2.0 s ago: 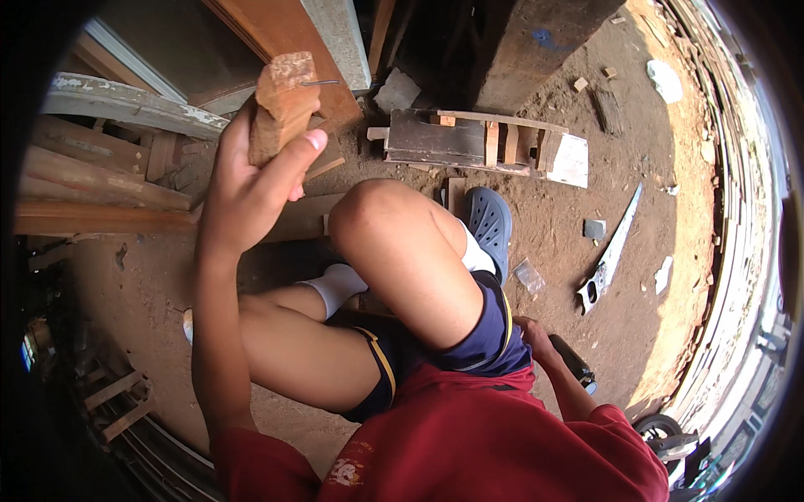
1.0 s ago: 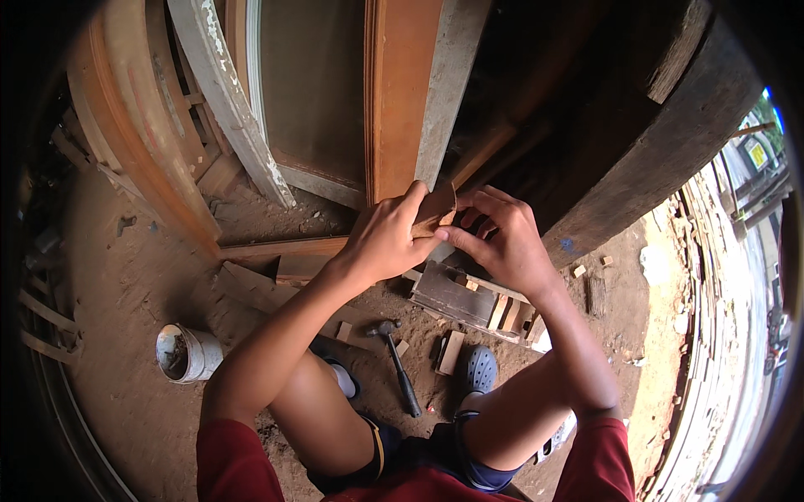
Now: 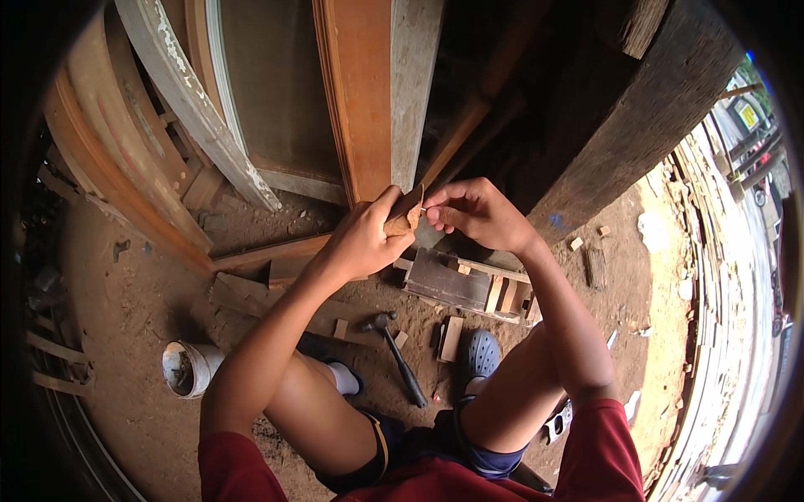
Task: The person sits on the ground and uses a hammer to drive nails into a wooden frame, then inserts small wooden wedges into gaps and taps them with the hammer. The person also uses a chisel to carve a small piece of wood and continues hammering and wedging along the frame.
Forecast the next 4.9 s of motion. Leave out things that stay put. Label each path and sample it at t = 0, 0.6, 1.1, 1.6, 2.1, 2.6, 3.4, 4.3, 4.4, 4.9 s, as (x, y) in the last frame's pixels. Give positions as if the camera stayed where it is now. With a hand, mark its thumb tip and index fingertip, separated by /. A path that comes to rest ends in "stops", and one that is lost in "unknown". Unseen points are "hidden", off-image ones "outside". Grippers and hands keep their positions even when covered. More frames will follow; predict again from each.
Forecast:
small wooden piece with a protruding nail: (406, 213) (407, 214) (405, 210) (407, 217) (407, 215) (406, 216) (417, 219) (422, 211) (423, 209) (419, 204)
left hand: (409, 229)/(400, 209) (412, 228)/(405, 212) (410, 226)/(405, 208) (410, 230)/(408, 214) (409, 233)/(410, 214) (409, 243)/(411, 230) (416, 237)/(404, 213) (418, 229)/(406, 211) (417, 229)/(405, 208) (410, 222)/(399, 197)
right hand: (437, 216)/(425, 213) (437, 211)/(430, 205) (434, 212)/(432, 214) (433, 218)/(431, 224) (438, 214)/(433, 219) (440, 217)/(436, 223) (441, 221)/(436, 212) (424, 225)/(441, 222) (424, 223)/(441, 222) (434, 208)/(431, 211)

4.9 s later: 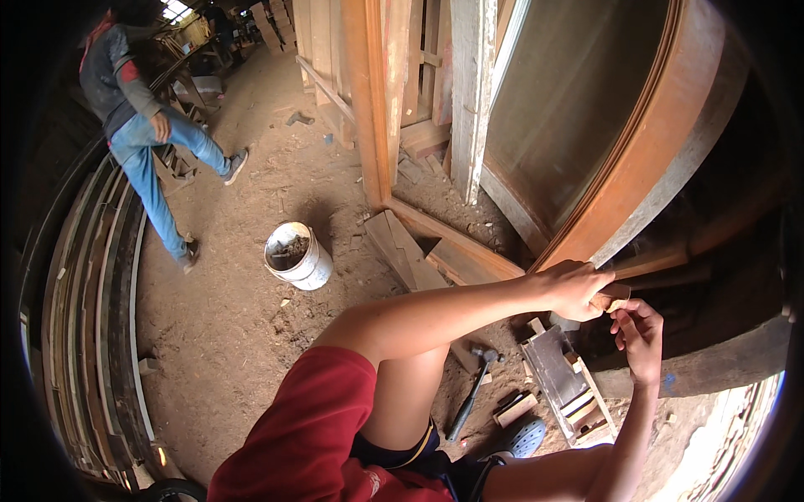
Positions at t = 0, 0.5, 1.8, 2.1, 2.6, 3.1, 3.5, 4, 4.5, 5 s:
small wooden piece with a protruding nail: (611, 297) (610, 296) (603, 304) (600, 297) (593, 304) (591, 309) (592, 314) (598, 302) (614, 287) (624, 285)
left hand: (597, 305)/(601, 282) (592, 307)/(598, 279) (585, 317)/(584, 294) (584, 310)/(579, 290) (574, 316)/(567, 301) (575, 320)/(566, 312) (575, 328)/(565, 321) (585, 320)/(568, 317) (611, 307)/(605, 317) (621, 311)/(610, 318)
right hand: (621, 310)/(618, 310) (619, 306)/(621, 302) (608, 314)/(612, 294) (607, 308)/(614, 295) (600, 313)/(601, 289) (605, 312)/(600, 296) (601, 324)/(602, 304) (605, 313)/(611, 305) (626, 299)/(626, 291) (639, 291)/(635, 285)

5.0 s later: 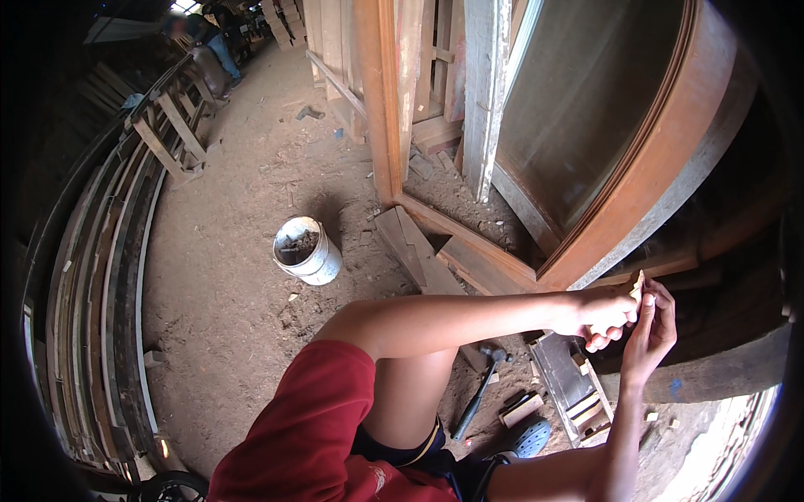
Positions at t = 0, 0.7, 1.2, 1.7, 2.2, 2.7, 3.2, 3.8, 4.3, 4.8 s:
small wooden piece with a protruding nail: (636, 290) (642, 291) (642, 296) (636, 289) (622, 287) (611, 289) (600, 299) (600, 294) stops
left hand: (632, 316)/(621, 322) (638, 318)/(628, 326) (635, 325)/(625, 331) (630, 316)/(622, 320) (617, 310)/(623, 290) (605, 305)/(612, 289) (592, 309)/(604, 292) (591, 304)/(601, 289) (587, 299)/(598, 283) (587, 300)/(604, 280)
right hand: (650, 296)/(646, 289) (659, 294)/(654, 287) (661, 297)/(656, 292) (642, 300)/(655, 284) (640, 301)/(646, 297) (627, 302)/(627, 300) (612, 315)/(616, 304) (609, 312)/(611, 304) stops

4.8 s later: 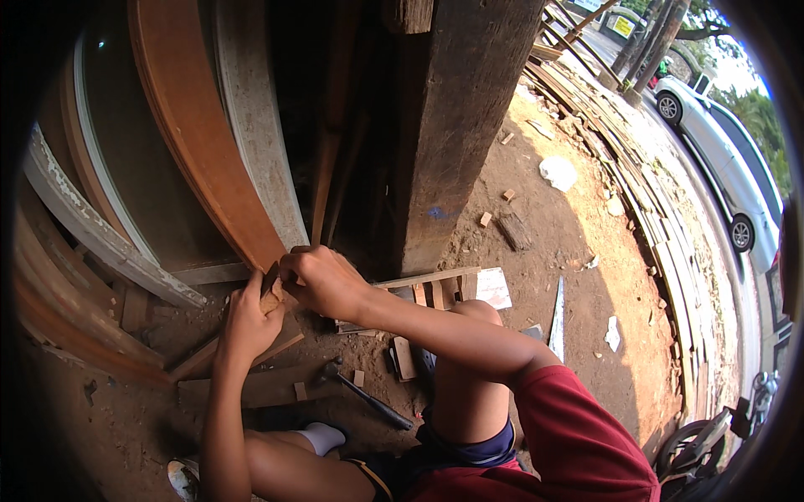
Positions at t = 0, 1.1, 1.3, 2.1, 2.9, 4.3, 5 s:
small wooden piece with a protruding nail: (271, 291) (263, 284) (263, 285) (262, 282) (267, 285) (262, 273) (269, 278)
left hand: (275, 301)/(267, 272) (270, 298)/(264, 294) (271, 299)/(265, 295) (271, 298)/(265, 292) (274, 305)/(271, 305) (274, 290)/(275, 292) (288, 288)/(279, 261)
right hand: (293, 285)/(290, 277) (287, 282)/(286, 269) (285, 282)/(286, 270) (290, 283)/(288, 271) (300, 293)/(286, 275) (277, 269)/(297, 286) (280, 271)/(288, 291)

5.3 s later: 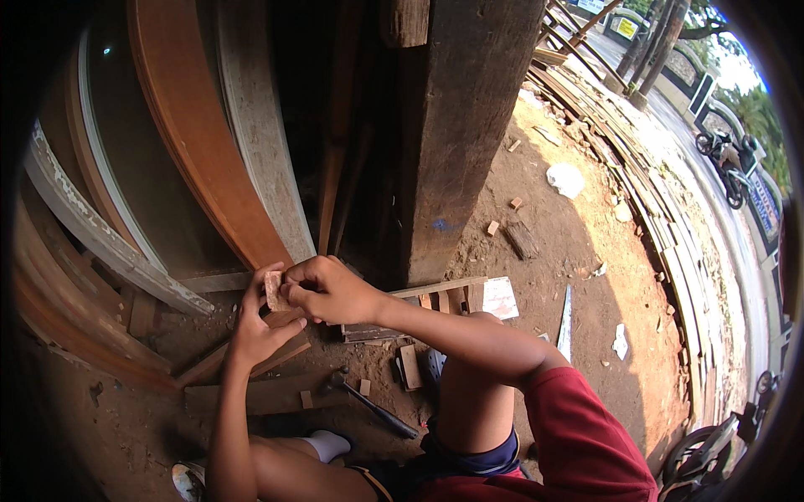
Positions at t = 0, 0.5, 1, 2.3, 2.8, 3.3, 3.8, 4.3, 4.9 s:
small wooden piece with a protruding nail: (275, 292) (273, 297) (273, 298) (277, 295) (279, 300) (274, 304) (283, 303) (290, 308) (287, 312)
left hand: (302, 318)/(284, 268) (296, 310)/(279, 273) (294, 310)/(277, 273) (290, 307)/(279, 282) (290, 311)/(283, 297) (284, 323)/(277, 299) (294, 314)/(285, 298) (298, 321)/(288, 308) (297, 324)/(286, 309)
right hand: (289, 290)/(298, 302) (290, 296)/(293, 294) (289, 296)/(289, 289) (297, 289)/(291, 281) (300, 295)/(297, 289) (295, 300)/(288, 289) (300, 297)/(297, 290) (302, 305)/(301, 294) (303, 303)/(302, 299)

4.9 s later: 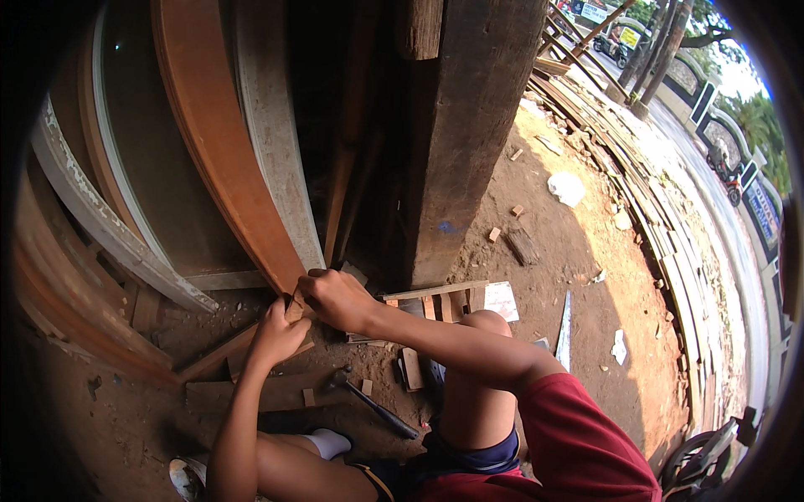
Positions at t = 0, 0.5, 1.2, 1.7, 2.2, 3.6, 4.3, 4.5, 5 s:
small wooden piece with a protruding nail: (295, 307) (295, 307) (280, 307) (280, 307) (280, 304) (284, 315) (280, 283) stops
left hand: (304, 320)/(293, 306) (303, 321)/(294, 304) (289, 314)/(295, 315) (289, 313)/(295, 313) (292, 314)/(292, 315) (293, 299)/(280, 272) (298, 294)/(292, 279) (297, 303)/(298, 280) (292, 302)/(290, 284)
right hand: (312, 299)/(311, 294) (309, 300)/(309, 293) (308, 296)/(298, 281) (311, 299)/(293, 279) (303, 294)/(300, 282) (302, 308)/(313, 333) (298, 284)/(305, 292) (301, 288)/(305, 284) (303, 289)/(300, 276)

